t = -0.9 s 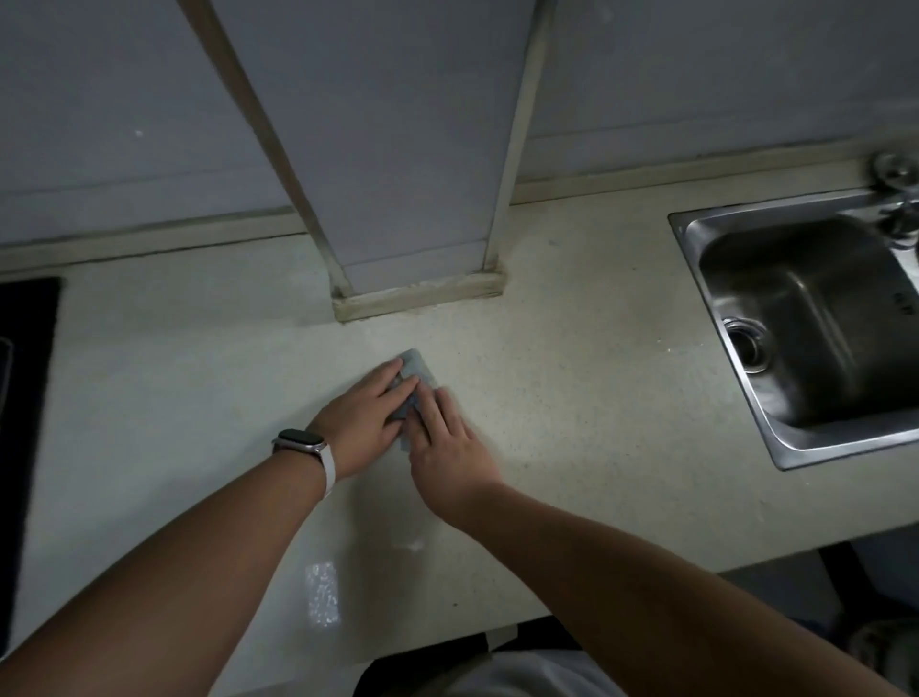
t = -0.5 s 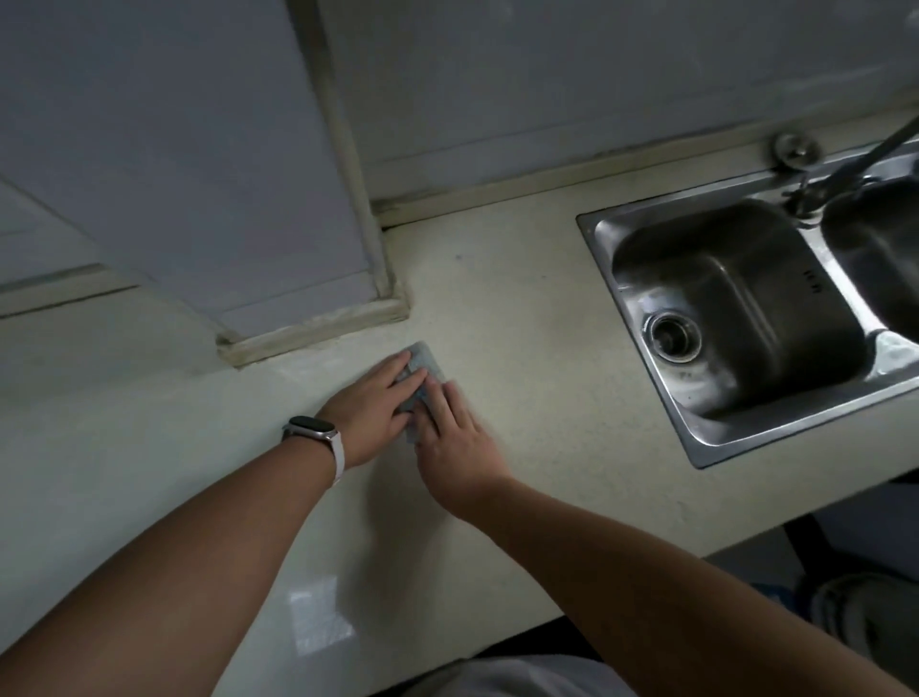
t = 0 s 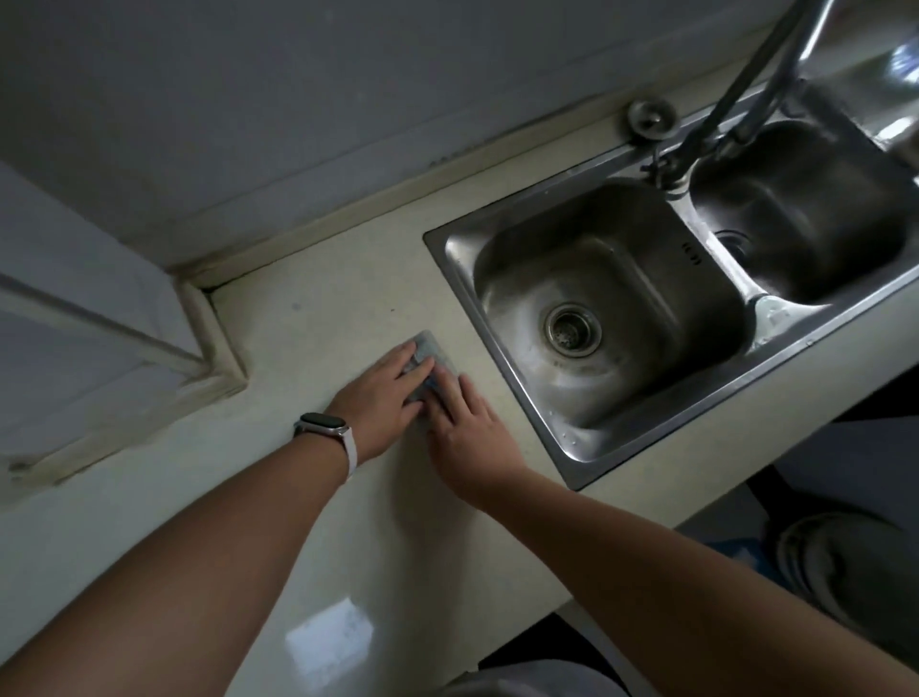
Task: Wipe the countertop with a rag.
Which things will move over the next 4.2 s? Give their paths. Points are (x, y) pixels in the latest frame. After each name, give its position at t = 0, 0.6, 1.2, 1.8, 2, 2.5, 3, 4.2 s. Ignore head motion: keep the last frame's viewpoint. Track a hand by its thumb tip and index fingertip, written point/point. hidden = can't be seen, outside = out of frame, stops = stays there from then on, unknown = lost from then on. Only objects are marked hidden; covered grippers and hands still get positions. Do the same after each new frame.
blue-gray rag: (427, 368) (500, 338) (421, 385) (246, 592) (259, 589) (217, 614) (37, 680) outside
left hand: (423, 392)/(430, 346) (493, 358)/(500, 329) (406, 399)/(410, 380) (229, 611)/(221, 573) (239, 632)/(238, 569) (193, 645)/(202, 589) outside/(13, 654) outside
right hand: (433, 438)/(431, 395) (513, 392)/(504, 361) (450, 435)/(425, 394) (307, 597)/(254, 567) (297, 611)/(260, 554) (250, 608)/(231, 579) (81, 687)/(71, 636) outside

